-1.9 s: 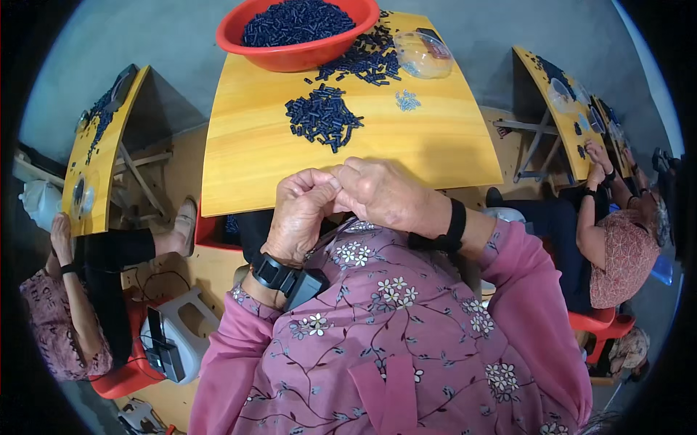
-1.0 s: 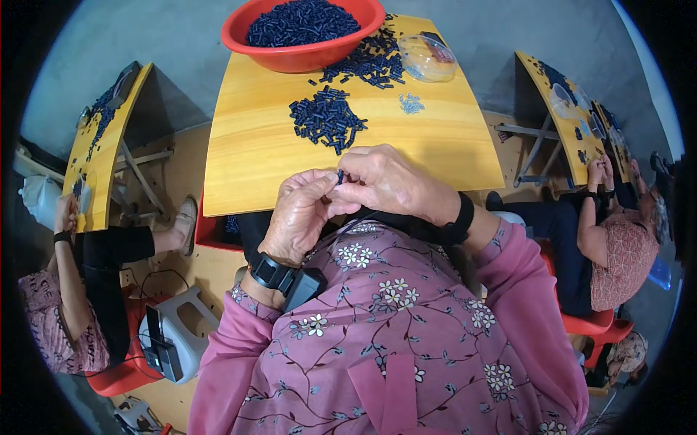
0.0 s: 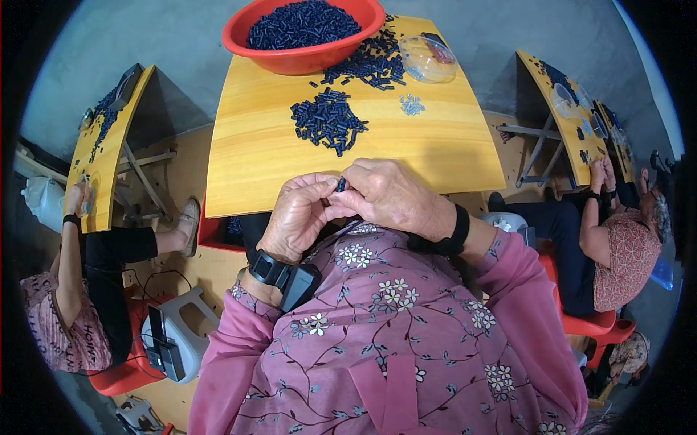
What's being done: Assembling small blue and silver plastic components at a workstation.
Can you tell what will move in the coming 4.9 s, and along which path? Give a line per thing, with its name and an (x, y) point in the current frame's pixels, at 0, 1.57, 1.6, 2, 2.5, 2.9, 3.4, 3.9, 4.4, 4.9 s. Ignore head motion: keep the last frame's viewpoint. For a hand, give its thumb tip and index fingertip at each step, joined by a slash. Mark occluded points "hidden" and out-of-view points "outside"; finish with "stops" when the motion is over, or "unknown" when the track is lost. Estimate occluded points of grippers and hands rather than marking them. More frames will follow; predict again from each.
small dark blue plastic connector: (341, 185) (343, 177) (343, 176) (341, 173) (339, 168) (339, 170) (335, 169) (331, 167) (337, 170) (338, 171)
left hand: (328, 179)/(340, 182) (335, 172)/(348, 185) (336, 172)/(348, 185) (332, 171)/(336, 183) (334, 169)/(338, 181) (335, 171)/(338, 184) (331, 171)/(329, 178) (321, 167)/(329, 176) (325, 171)/(338, 173) (329, 173)/(338, 176)
right hand: (342, 202)/(356, 189) (350, 167)/(351, 173) (349, 167)/(351, 174) (344, 165)/(347, 171) (347, 161)/(347, 166) (346, 163)/(346, 170) (339, 163)/(343, 169) (338, 171)/(337, 155) (336, 187)/(338, 168) (339, 186)/(345, 176)

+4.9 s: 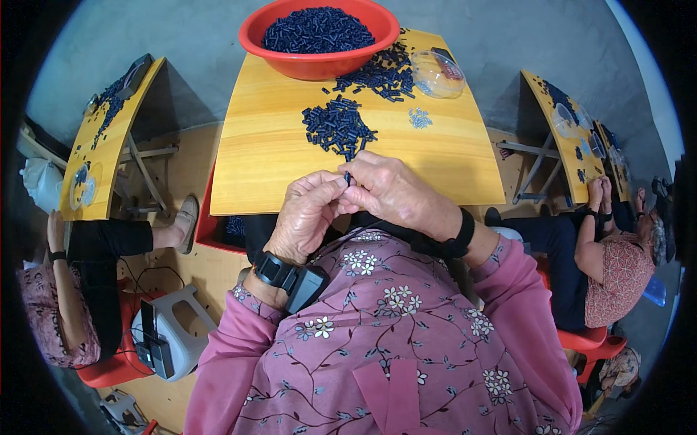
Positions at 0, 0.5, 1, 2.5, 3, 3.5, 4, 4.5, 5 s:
left hand: (338, 179)/(347, 183) (342, 187)/(349, 195) (335, 185)/(344, 192) (335, 181)/(345, 191) (339, 180)/(347, 194) (345, 184)/(351, 192) (352, 184)/(350, 197) (342, 181)/(335, 182) (335, 170)/(342, 187)
right hand: (348, 193)/(354, 183) (352, 208)/(361, 194) (351, 201)/(364, 196) (358, 192)/(353, 174) (362, 178)/(355, 181) (363, 170)/(357, 173) (356, 181)/(361, 189) (352, 172)/(355, 183) (355, 167)/(347, 172)

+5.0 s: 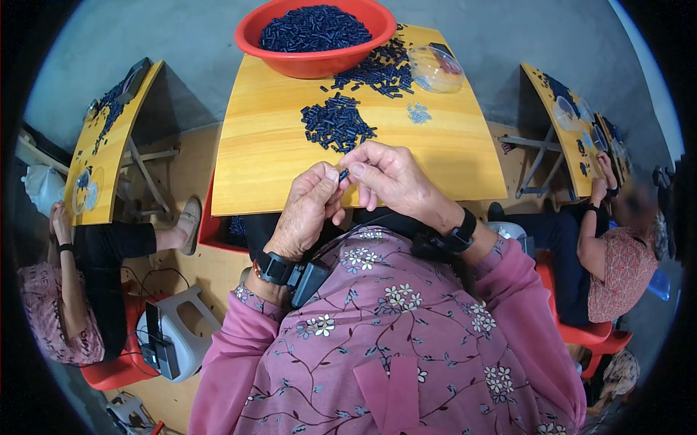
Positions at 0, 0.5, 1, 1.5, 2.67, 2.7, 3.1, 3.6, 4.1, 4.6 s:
left hand: (334, 168)/(342, 184) (345, 170)/(346, 183) (333, 168)/(336, 180) (169, 161)/(168, 163) (342, 163)/(345, 160) (342, 163)/(345, 161) (329, 169)/(334, 166) (330, 170)/(332, 163) (331, 168)/(335, 164) (329, 168)/(331, 160)
right hand: (354, 165)/(347, 169) (361, 172)/(355, 167) (372, 171)/(367, 171) (403, 169)/(401, 172) (398, 169)/(396, 171) (398, 169)/(397, 172) (400, 167)/(397, 169) (414, 122)/(411, 115) (410, 127)/(406, 126) (412, 128)/(408, 124)

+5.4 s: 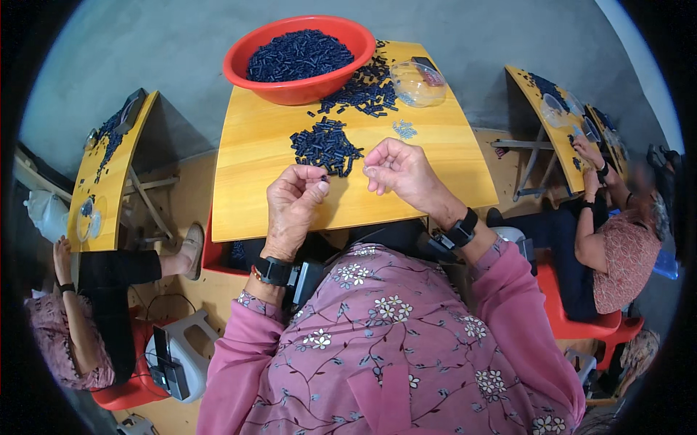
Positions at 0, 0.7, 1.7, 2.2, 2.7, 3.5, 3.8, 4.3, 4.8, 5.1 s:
small dark blue plastic tube: (325, 178) (333, 186) (337, 192) (339, 198) (337, 192) hidden hidden (289, 182) (291, 180) (296, 182)
tiny silver metal part: hidden (337, 174) (339, 188) hidden hidden hidden hidden hidden hidden hidden
left hand: (325, 184)/(321, 173) (333, 191)/(328, 183) (338, 197)/(329, 191) (336, 201)/(329, 197) (332, 195)/(324, 195) (308, 188)/(307, 181) (283, 182)/(281, 176) (287, 184)/(285, 176) (289, 182)/(288, 176) (294, 184)/(293, 176)
right hand: (369, 170)/(367, 163) (354, 179)/(345, 174) (344, 186)/(341, 184) (349, 193)/(342, 193) (346, 192)/(340, 187) (372, 178)/(365, 173) (364, 164)/(358, 161) (366, 157)/(366, 155) (372, 161)/(375, 162) (368, 163)/(364, 158)

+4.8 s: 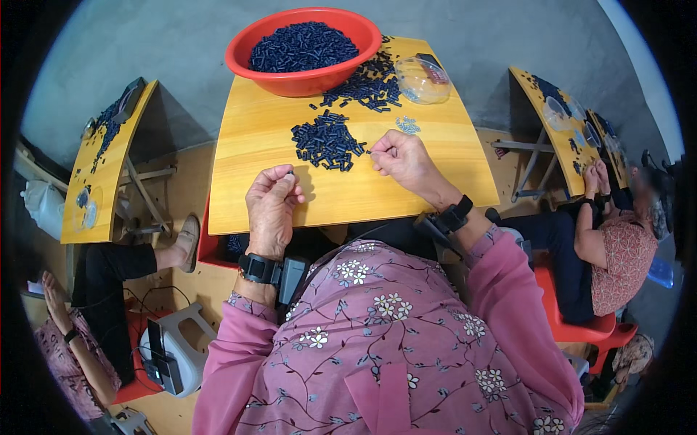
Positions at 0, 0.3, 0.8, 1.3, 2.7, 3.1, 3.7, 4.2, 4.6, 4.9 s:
small dark blue plastic tube: (292, 173) (296, 175) (325, 180) (333, 187) stops
small dark blue plastic cap: (368, 152) (366, 160) (357, 165) (339, 174) (332, 178) stops
left hand: (289, 175)/(288, 168) (295, 177)/(294, 169) (322, 184)/(321, 173) (329, 189)/(326, 181) (327, 189)/(322, 185) (327, 188)/(320, 185) (325, 189)/(319, 186) (330, 190)/(322, 188) (322, 188)/(315, 185) (319, 184)/(318, 182)
right hand: (375, 156)/(377, 158) (372, 158)/(368, 153) (362, 165)/(352, 160) (346, 174)/(336, 167) (339, 175)/(331, 168) (338, 173)/(330, 168) (336, 177)/(328, 172) (339, 188)/(329, 181) (331, 198)/(325, 174) (330, 199)/(327, 178)

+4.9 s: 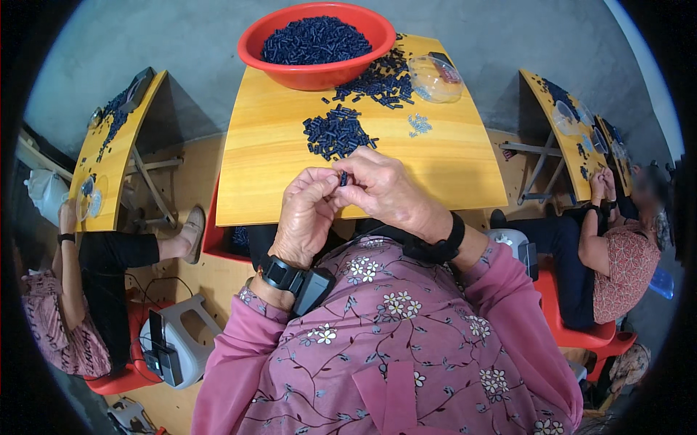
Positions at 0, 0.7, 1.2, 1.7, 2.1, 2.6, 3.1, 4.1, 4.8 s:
small dark blue plastic tube: (343, 179) (349, 180) (349, 186) (345, 180) (274, 153) hidden hidden hidden hidden
left hand: (330, 179)/(330, 176) (339, 180)/(344, 184) (340, 185)/(344, 189) (337, 184)/(341, 187) (272, 160)/(274, 161) (178, 186)/(173, 189) (205, 162)/(199, 157) (322, 175)/(323, 177) (336, 184)/(337, 182)
right hand: (342, 194)/(340, 172) (348, 192)/(342, 170) (349, 202)/(354, 190) (351, 203)/(352, 182) (382, 171)/(380, 163) (376, 157)/(372, 151) (373, 169)/(374, 167) (370, 162)/(370, 159) (351, 191)/(353, 182)

